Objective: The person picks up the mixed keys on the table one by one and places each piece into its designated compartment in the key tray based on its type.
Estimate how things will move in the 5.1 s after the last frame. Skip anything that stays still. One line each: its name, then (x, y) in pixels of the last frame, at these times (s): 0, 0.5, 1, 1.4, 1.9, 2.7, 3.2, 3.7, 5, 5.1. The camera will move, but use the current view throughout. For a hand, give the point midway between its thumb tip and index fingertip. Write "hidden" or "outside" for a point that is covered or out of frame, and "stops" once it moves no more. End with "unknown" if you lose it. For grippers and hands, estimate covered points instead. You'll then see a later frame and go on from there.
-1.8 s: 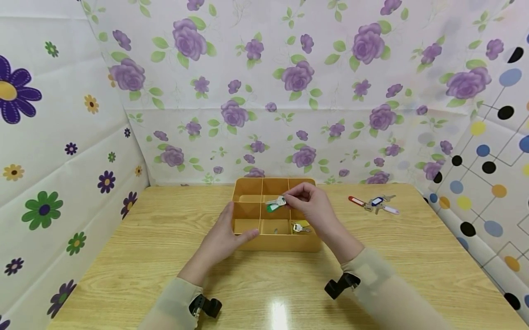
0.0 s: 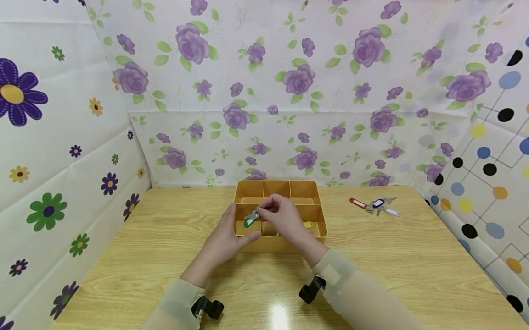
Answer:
right hand: (255, 209) (255, 209) (254, 208) (260, 204) (276, 203) (301, 202) (319, 201) (337, 202) (371, 204) (373, 204)

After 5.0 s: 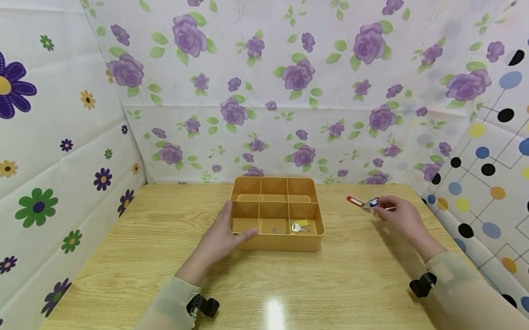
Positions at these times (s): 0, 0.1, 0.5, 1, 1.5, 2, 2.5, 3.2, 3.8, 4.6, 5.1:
key with lavender tag: (387, 209) (387, 209) (387, 209) (387, 209) (387, 209) (385, 208) (385, 209) (385, 210) (384, 211) (383, 209) (374, 203)
right hand: (369, 203) (370, 203) (376, 203) (381, 205) (383, 206) (387, 209) (388, 211) (389, 212) (386, 213) (381, 208) (370, 203)

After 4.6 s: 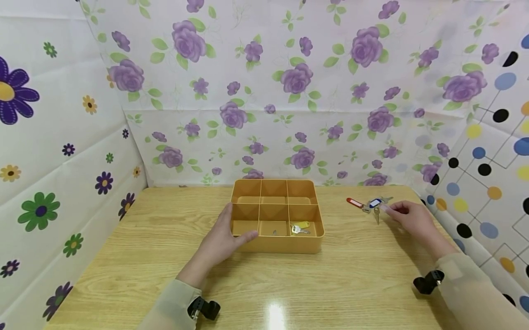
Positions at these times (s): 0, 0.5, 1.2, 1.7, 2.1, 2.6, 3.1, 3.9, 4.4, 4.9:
key with lavender tag: (381, 210) (372, 204) (350, 197) (342, 195) (337, 195) (331, 194) (321, 193) (309, 190) (307, 188) (303, 187)
right hand: (380, 209) (369, 204) (347, 197) (340, 194) (336, 194) (330, 192) (320, 190) (308, 187) (306, 184) (302, 185)

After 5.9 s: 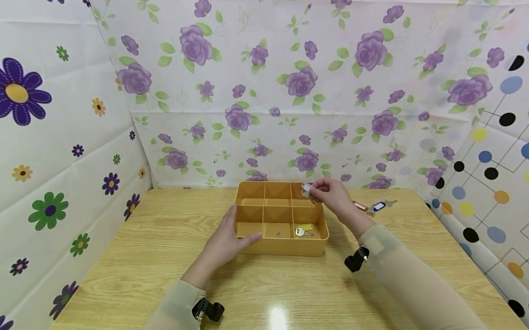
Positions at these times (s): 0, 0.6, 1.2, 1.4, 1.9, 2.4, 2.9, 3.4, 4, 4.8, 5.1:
right hand: (306, 188) (306, 189) (308, 191) (310, 191) (319, 195) (330, 196) (342, 197) (350, 197) (358, 199) (362, 205) (362, 207)

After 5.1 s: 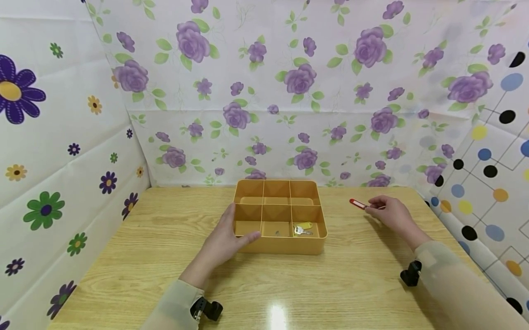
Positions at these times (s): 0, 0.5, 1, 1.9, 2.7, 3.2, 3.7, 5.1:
key with red tag: (359, 204) (359, 204) (360, 205) (358, 205) (359, 206) (359, 208) (362, 208) (348, 199)
right hand: (361, 205) (362, 207) (361, 208) (359, 210) (362, 209) (363, 208) (365, 204) (350, 194)

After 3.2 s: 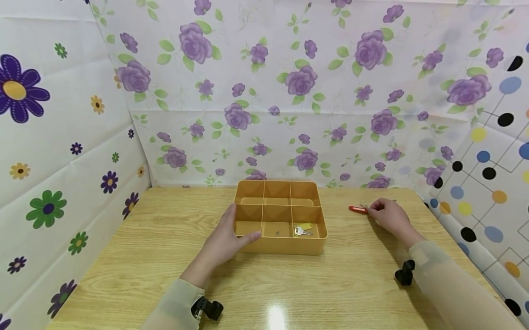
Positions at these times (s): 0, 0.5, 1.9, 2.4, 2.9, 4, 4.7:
key with red tag: (360, 209) (362, 208) (347, 200) (342, 198) (333, 195) (318, 195) (306, 191)
right hand: (362, 209) (365, 205) (350, 195) (346, 193) (338, 193) (323, 194) (311, 192)

